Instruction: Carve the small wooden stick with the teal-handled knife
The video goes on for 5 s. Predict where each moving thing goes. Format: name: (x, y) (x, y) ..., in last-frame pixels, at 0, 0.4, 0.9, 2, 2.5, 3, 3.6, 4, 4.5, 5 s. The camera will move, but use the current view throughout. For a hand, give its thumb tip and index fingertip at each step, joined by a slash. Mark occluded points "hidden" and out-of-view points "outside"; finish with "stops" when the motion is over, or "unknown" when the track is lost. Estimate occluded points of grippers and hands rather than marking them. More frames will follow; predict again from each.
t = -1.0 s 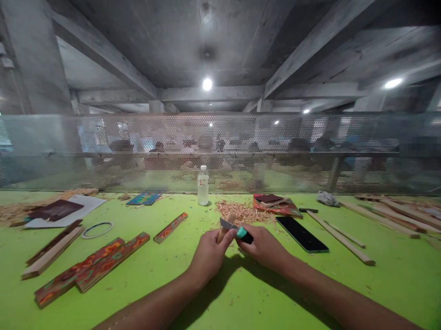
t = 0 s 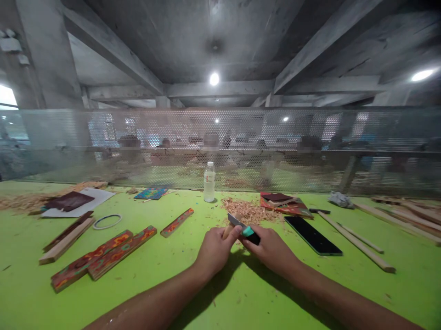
small wooden stick: (228, 229) (228, 226) (239, 224) (241, 225) (240, 224) (242, 228) stops
left hand: (239, 231)/(235, 237) (237, 227)/(234, 239) (242, 230)/(239, 249) (246, 232)/(242, 252) (242, 229)/(240, 248) (244, 231)/(243, 248) (244, 232)/(242, 251) stops
right hand: (240, 237)/(247, 243) (239, 236)/(245, 243) (240, 245)/(247, 249) (240, 248)/(242, 250) (241, 239)/(250, 246) (243, 235)/(250, 241) (241, 240)/(246, 246) stops

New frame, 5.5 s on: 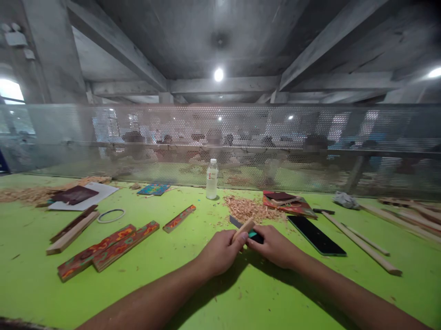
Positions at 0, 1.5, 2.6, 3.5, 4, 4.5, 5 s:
teal-handled knife: (248, 231) (248, 231) (249, 230) (252, 222) stops
left hand: (247, 233)/(242, 250) (249, 236)/(242, 250) (247, 231)/(242, 247) (239, 225)/(242, 239) (239, 225)/(242, 239) (239, 225)/(242, 240) (245, 232)/(241, 239)
right hand: (242, 238)/(244, 241) (244, 238)/(245, 241) (243, 238)/(248, 242) (244, 227)/(258, 239) stops

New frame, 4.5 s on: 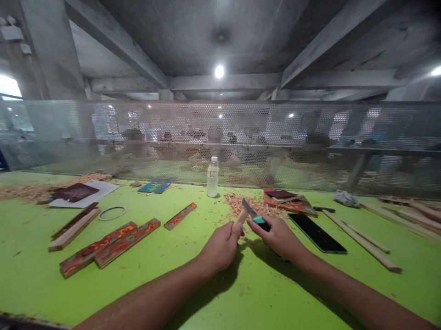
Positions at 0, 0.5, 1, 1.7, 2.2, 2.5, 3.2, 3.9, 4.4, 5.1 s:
teal-handled knife: (256, 216) (255, 218) (255, 219) (255, 218) (255, 218) (255, 219) (254, 220) (250, 226) (253, 221) (249, 228)
left hand: (241, 223)/(243, 237) (246, 230)/(242, 237) (247, 237)/(244, 235) (248, 239)/(244, 236) (248, 239)/(244, 236) (248, 238)/(244, 236) (241, 222)/(244, 239) (248, 237)/(245, 237) (246, 231)/(244, 239) (248, 239)/(245, 236)
right hand: (247, 221)/(261, 234) (247, 223)/(260, 235) (246, 224)/(260, 235) (246, 224)/(260, 236) (246, 224)/(259, 236) (246, 224)/(259, 236) (246, 225)/(257, 236) (243, 231)/(254, 240) (245, 227)/(257, 238) (242, 234)/(254, 243)

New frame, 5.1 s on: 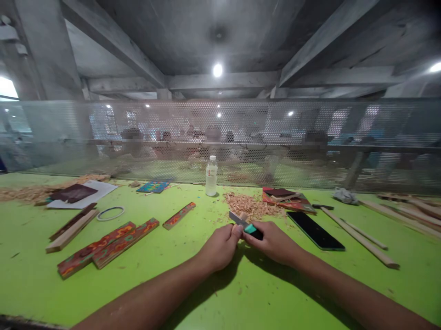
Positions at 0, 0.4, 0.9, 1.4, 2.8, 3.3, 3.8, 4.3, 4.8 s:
left hand: (247, 238)/(243, 235) (247, 239)/(243, 234) (247, 237)/(244, 236) (246, 239)/(243, 235) (247, 241)/(244, 237) (248, 241)/(245, 237) (247, 235)/(243, 242) (247, 234)/(242, 244) (247, 235)/(246, 241)

